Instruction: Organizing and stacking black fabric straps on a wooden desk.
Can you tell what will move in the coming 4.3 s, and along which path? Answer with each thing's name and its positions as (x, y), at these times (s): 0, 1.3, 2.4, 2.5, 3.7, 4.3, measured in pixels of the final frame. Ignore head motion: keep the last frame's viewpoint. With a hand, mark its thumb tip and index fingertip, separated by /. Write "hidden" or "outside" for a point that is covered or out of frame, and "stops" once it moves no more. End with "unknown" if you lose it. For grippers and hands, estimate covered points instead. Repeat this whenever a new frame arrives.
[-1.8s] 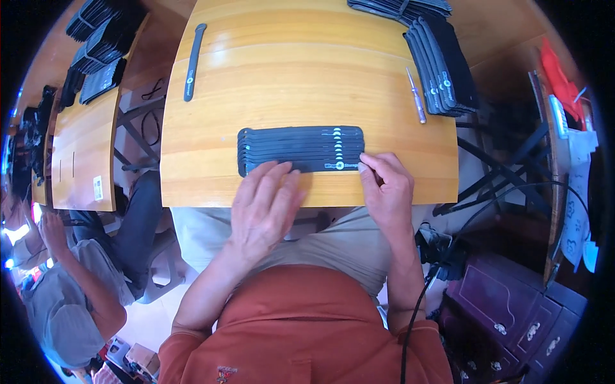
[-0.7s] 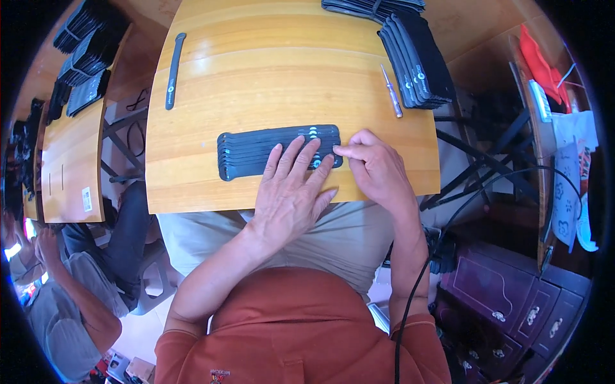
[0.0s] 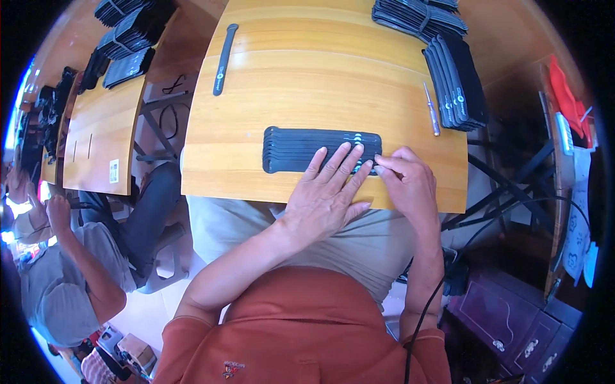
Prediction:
black fabric strap with logo: (225, 59) (214, 88) (272, 228) (276, 231) (321, 197) (322, 172)
left hand: (366, 206)/(366, 163) (236, 149)/(220, 124) (253, 234)/(262, 213) (261, 241)/(269, 218) (255, 189)/(261, 187) (261, 173)/(262, 173)
right hand: (380, 169)/(378, 160) (370, 177)/(372, 168) (294, 281)/(289, 275) (295, 284)/(290, 278) (375, 207)/(378, 197) (380, 183)/(380, 175)

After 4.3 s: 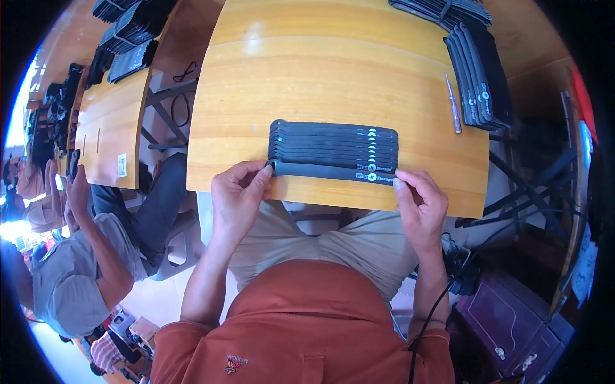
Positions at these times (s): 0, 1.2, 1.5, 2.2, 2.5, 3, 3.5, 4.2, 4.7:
left hand: (269, 168)/(270, 167) (266, 166)/(267, 167) (267, 167)/(267, 166) (268, 166)/(268, 166) (270, 165)/(269, 166) (271, 165)/(268, 168) (271, 170)/(262, 162) (339, 195)/(345, 159) (340, 195)/(347, 159)
right hand: (396, 183)/(396, 174) (393, 175)/(394, 168) (394, 175)/(394, 168) (393, 174)/(394, 167) (395, 174)/(395, 169) (395, 175)/(395, 168) (395, 174)/(394, 164) (387, 170)/(392, 165) (387, 170)/(393, 165)

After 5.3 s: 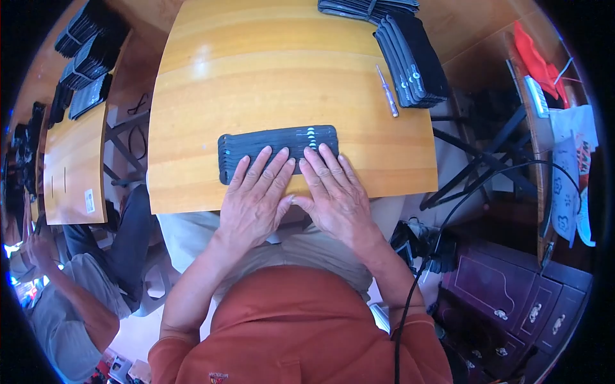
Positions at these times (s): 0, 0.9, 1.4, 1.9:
left hand: (290, 199)/(289, 162) (242, 211)/(226, 169) (236, 189)/(222, 162) (226, 157)/(229, 156)
right hand: (296, 200)/(304, 164) (293, 199)/(302, 161) (298, 188)/(303, 158) (271, 185)/(276, 152)

